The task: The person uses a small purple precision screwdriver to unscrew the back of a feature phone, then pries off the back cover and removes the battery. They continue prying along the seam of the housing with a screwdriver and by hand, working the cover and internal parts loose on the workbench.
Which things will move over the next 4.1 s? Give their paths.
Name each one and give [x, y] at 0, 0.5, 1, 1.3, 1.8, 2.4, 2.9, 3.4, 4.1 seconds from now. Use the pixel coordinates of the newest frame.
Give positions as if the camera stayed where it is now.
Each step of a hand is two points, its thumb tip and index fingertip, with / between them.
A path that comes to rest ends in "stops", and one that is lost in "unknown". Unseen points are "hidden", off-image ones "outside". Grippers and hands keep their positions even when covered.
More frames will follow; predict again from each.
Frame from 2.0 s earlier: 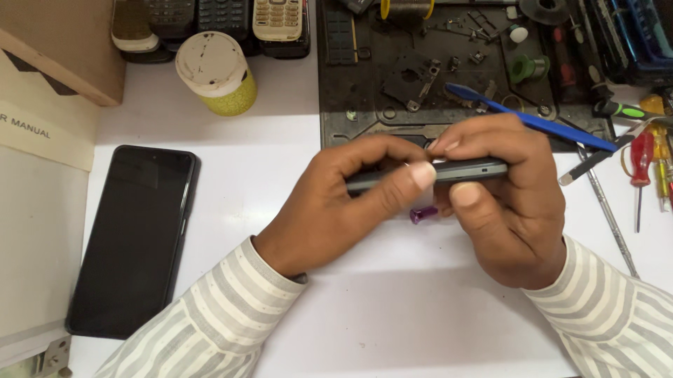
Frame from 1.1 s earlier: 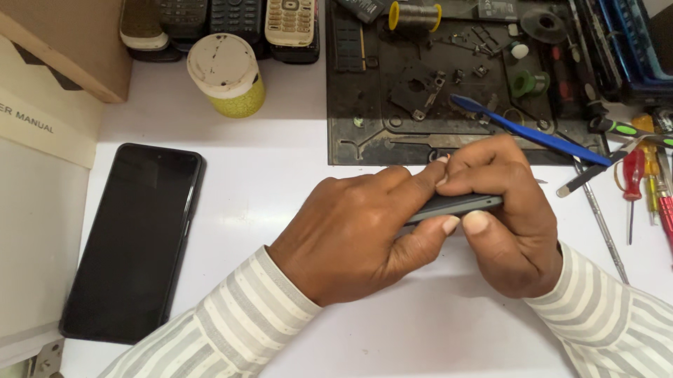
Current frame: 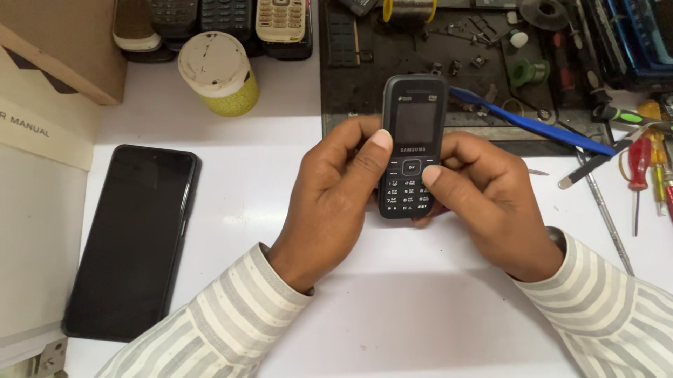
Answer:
black Samsung feature phone with black keypad: [412, 147] [413, 139] [421, 133] [397, 128] [382, 124] [282, 54] [226, 46] [269, 71] outside
yellow jar with white lid: [219, 73] [219, 73] [219, 73] [219, 73] [219, 73] [219, 73] [245, 67] [288, 92] outside
left hand: [382, 139]/[404, 136] [391, 159]/[404, 152] [417, 153]/[410, 124] [426, 153]/[395, 112] [401, 140]/[388, 128] [305, 80]/[253, 40] [260, 61]/[179, 20] [296, 98]/[249, 51] outside
right hand: [432, 175]/[416, 164] [436, 170]/[420, 157] [442, 158]/[430, 144] [415, 172]/[416, 144] [405, 177]/[404, 150] [402, 173]/[400, 160] [398, 176]/[394, 165] [393, 177]/[388, 169] [388, 178]/[384, 169]

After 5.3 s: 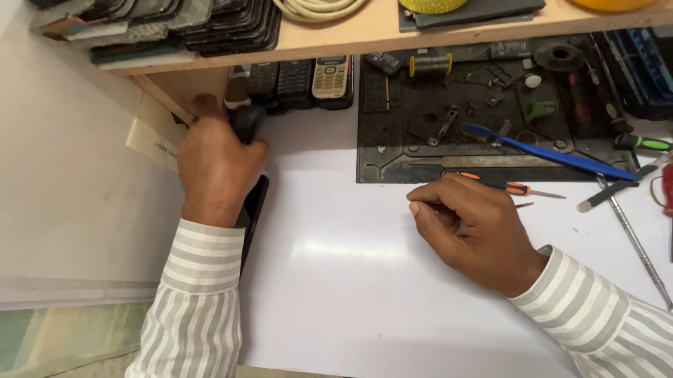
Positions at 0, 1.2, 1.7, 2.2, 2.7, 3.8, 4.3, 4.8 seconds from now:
black Samsung feature phone with black keypad: [245, 123] hidden [223, 99] stops
dark Samsung feature phone with gray keypad: [263, 80] hidden [334, 129] [419, 155] [432, 196] [394, 216] [391, 225] [398, 234]
left hand: [254, 143]/[212, 107] [267, 96]/[252, 92] [306, 143]/[308, 140] [379, 188]/[388, 179] [426, 267]/[410, 231] [390, 206]/[422, 181] [372, 198]/[436, 213] [379, 204]/[437, 220]
right hand: [417, 213]/[414, 204] [409, 218]/[409, 212] [418, 210]/[418, 177] [474, 166]/[479, 125] [437, 208]/[460, 138] [455, 206]/[441, 164] [474, 194]/[460, 165] [473, 198]/[450, 186]

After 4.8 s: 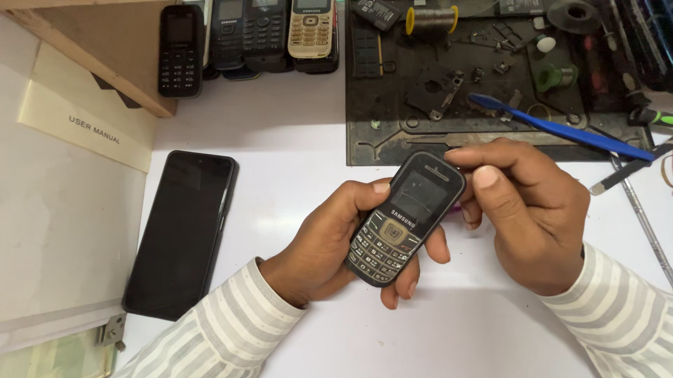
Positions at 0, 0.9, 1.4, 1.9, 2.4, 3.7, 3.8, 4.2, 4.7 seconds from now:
dark Samsung feature phone with gray keypad: [406, 218] [367, 183] [365, 179] [398, 201] [409, 216] [382, 209] [376, 195] [365, 173] [355, 164]
black phone back cover: hidden hidden hidden hidden hidden [387, 209] [379, 195] [368, 171] [357, 161]
orange and black screwdriver: [510, 164] [510, 164] [503, 159] [534, 99] [571, 98] [566, 144] [559, 158] [528, 236] [527, 262]
left hand: [380, 184]/[443, 200] [390, 183]/[397, 170] [357, 148]/[405, 164] [414, 223]/[420, 197] [382, 257]/[443, 186] [369, 162]/[427, 184] [354, 154]/[414, 173] [324, 132]/[367, 161] [308, 130]/[355, 142]
right hand: [485, 176]/[457, 162] [562, 121]/[569, 110] [523, 175]/[530, 156] [530, 127]/[530, 115] [536, 144]/[534, 120] [532, 164]/[530, 135] [519, 173]/[528, 147] [472, 226]/[493, 194] [464, 241]/[489, 216]

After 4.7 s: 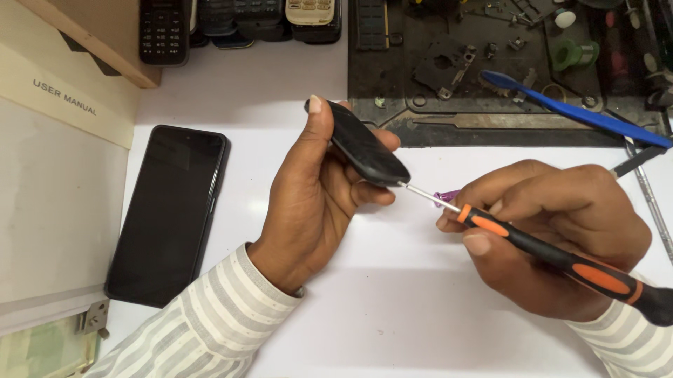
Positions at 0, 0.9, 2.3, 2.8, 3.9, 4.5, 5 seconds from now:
dark Samsung feature phone with gray keypad: [357, 144] [358, 135] [364, 139] [363, 137] [370, 144] [369, 145] [380, 161]
black phone back cover: [361, 141] [360, 129] [367, 133] [366, 132] [375, 139] [375, 139] [387, 157]
orange and black screwdriver: [547, 253] [562, 240] [580, 185] [560, 235] [556, 238] [518, 255] [531, 213]
left hand: [308, 103]/[358, 119] [298, 106]/[355, 105] [331, 111]/[357, 105] [319, 103]/[363, 112] [346, 119]/[366, 113] [343, 112]/[373, 122] [331, 120]/[383, 127]
right hand: [474, 229]/[502, 203] [502, 213]/[524, 176] [537, 153]/[505, 157] [499, 208]/[478, 179] [488, 199]/[445, 176] [449, 211]/[437, 184] [471, 189]/[447, 172]

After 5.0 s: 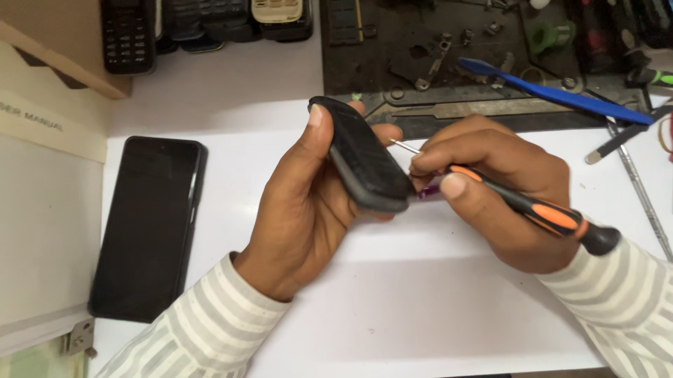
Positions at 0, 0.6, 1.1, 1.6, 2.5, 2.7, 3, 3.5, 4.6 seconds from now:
dark Samsung feature phone with gray keypad: [360, 155] [358, 163] [383, 186] [407, 206] [421, 199] [422, 199] [424, 197] [377, 198] [382, 221]
black phone back cover: [364, 151] [417, 105] [543, 88] [571, 118] stops
orange and black screwdriver: [512, 198] [546, 168] [603, 136] [655, 107] [516, 223] [515, 224] [516, 220] [517, 179] [412, 158]
left hand: [306, 117]/[361, 121] [319, 112]/[383, 127] [361, 146]/[407, 121] [428, 216]/[434, 178] [421, 215]/[423, 177] [416, 216]/[421, 178] [421, 213]/[424, 177] [386, 187]/[393, 152] [408, 245]/[395, 197]
right hand: [453, 178]/[428, 163] [499, 129]/[494, 120] [617, 37]/[608, 56] [575, 63]/[560, 72] [431, 216]/[445, 183] [430, 216]/[445, 181] [433, 220]/[448, 183] [465, 151]/[464, 119] [436, 164]/[439, 144]

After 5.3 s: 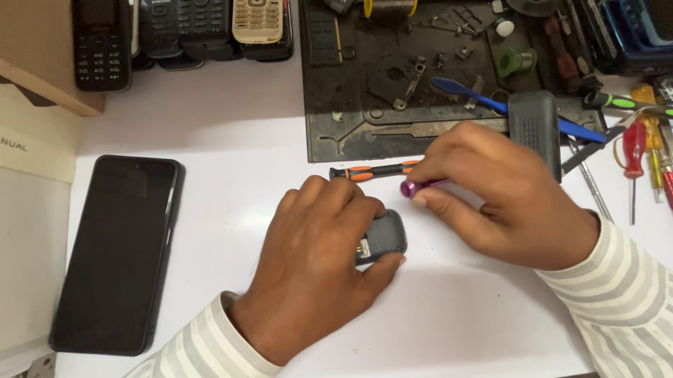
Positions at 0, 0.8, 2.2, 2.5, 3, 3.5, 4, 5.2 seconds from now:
dark Samsung feature phone with gray keypad: [367, 239] [381, 227] [362, 240] stops
purple precision screwdriver: [425, 185] [453, 249] [495, 26] [514, 32] [475, 122] [476, 130] [480, 129] [491, 139]
left hand: [392, 264]/[378, 217] [409, 252]/[411, 222] [384, 225]/[378, 199] [377, 213]/[372, 183] [361, 180]/[345, 145] [352, 175]/[348, 167] [349, 170]/[350, 168] [360, 186]/[362, 179]
right hand: [423, 201]/[418, 181] [438, 287]/[454, 238] [509, 47]/[493, 26] [530, 33]/[515, 27] [506, 120]/[474, 113] [515, 127]/[476, 125] [523, 124]/[486, 125] [528, 132]/[494, 135]

